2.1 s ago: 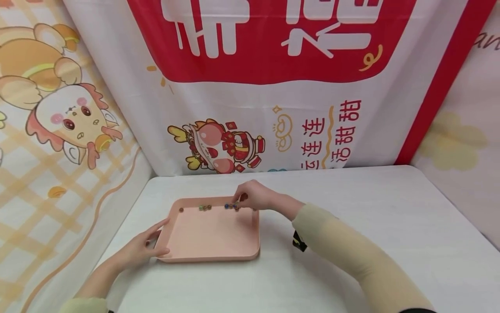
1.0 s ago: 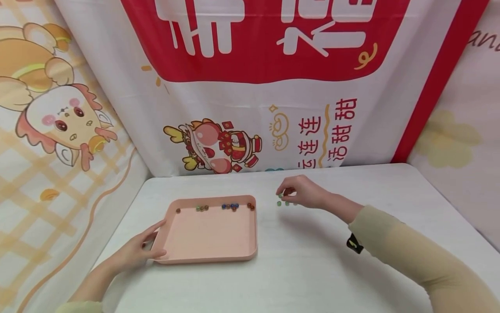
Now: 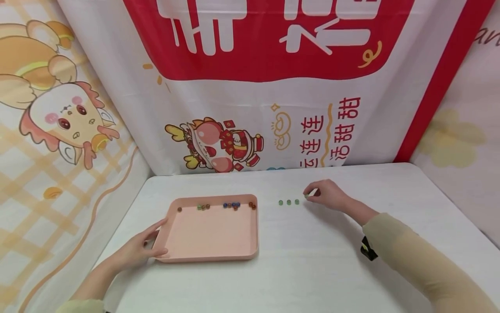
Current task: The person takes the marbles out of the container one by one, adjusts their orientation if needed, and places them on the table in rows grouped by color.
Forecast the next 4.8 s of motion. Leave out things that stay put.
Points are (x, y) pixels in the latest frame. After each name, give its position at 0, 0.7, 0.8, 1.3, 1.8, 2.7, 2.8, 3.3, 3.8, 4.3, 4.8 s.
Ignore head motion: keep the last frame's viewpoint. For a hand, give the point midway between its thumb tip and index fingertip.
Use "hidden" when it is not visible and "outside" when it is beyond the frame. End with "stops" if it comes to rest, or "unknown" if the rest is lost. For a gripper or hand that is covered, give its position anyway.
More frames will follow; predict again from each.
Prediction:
right hand: (301, 197) (301, 201) (301, 201) (300, 202) (300, 202) (269, 183) (260, 184) (226, 200) (211, 205) (200, 212) (198, 205)

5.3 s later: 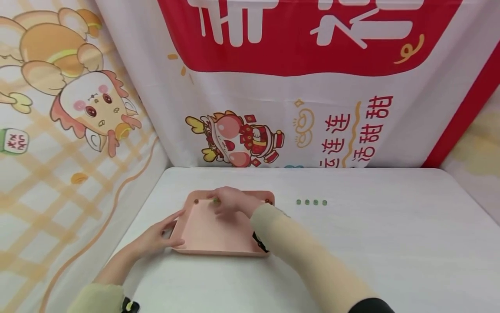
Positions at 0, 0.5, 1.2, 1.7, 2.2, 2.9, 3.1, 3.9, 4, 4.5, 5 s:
green glass marble: (215, 201) (215, 202) (218, 208) (218, 203) (232, 194) (268, 190) (281, 190) (324, 195) (330, 194) (340, 195) (336, 201)
right hand: (208, 204) (210, 206) (216, 212) (216, 206) (227, 198) (262, 192) (276, 191) (319, 195) (323, 195) (334, 196) (332, 201)

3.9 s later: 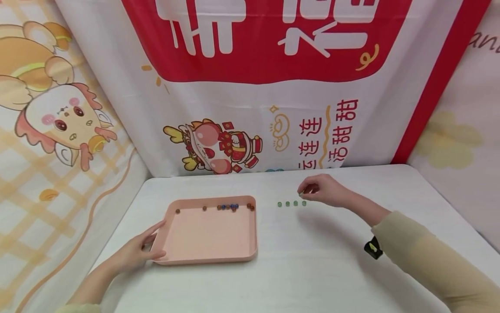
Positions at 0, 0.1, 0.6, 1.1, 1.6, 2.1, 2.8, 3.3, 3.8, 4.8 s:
green glass marble: (301, 195) (306, 194) (316, 195) (314, 200) stops
right hand: (296, 195) (300, 195) (311, 195) (310, 200) (307, 202) (307, 203) (308, 191) (280, 192) (253, 197) (228, 212)

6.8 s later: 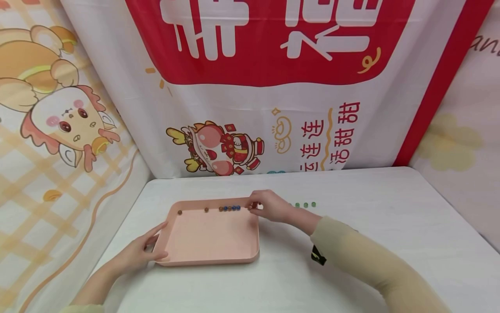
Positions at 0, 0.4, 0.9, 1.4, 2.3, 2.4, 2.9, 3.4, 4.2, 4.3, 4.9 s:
red-brown glass marble: (250, 208) (265, 207) (279, 206) (283, 207) (282, 214) stops
right hand: (243, 210) (260, 208) (273, 208) (279, 207) (278, 215) (278, 215) (278, 213) (271, 200) (239, 210) stops

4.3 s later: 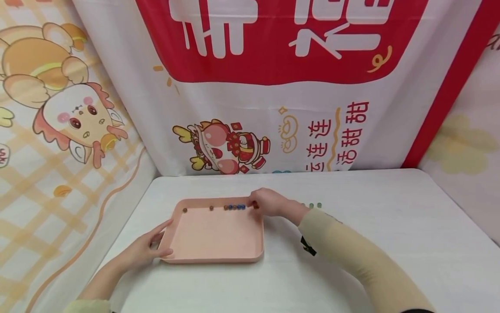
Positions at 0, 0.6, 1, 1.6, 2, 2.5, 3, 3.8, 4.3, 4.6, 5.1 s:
red-brown glass marble: (257, 208) (257, 208) (257, 208) (255, 209) (255, 225) (259, 247) (248, 256) (237, 255) (237, 255) (241, 241) (260, 215)
right hand: (246, 210) (248, 210) (251, 210) (249, 212) (247, 221) (247, 230) (248, 250) (232, 256) (233, 255) (237, 242) (254, 218)

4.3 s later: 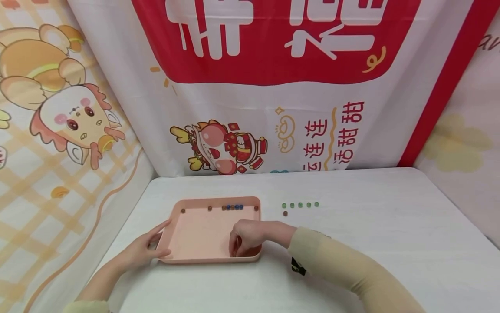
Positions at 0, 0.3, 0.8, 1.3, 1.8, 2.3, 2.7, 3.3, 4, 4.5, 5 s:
red-brown glass marble: (234, 254) (239, 240) (257, 215) (286, 207) (303, 209) (297, 210) (294, 213) (293, 213) (293, 213) hidden hidden
right hand: (230, 254) (234, 241) (252, 217) (280, 209) (297, 210) (292, 213) (289, 214) (290, 213) (266, 199) (247, 207) (248, 211)

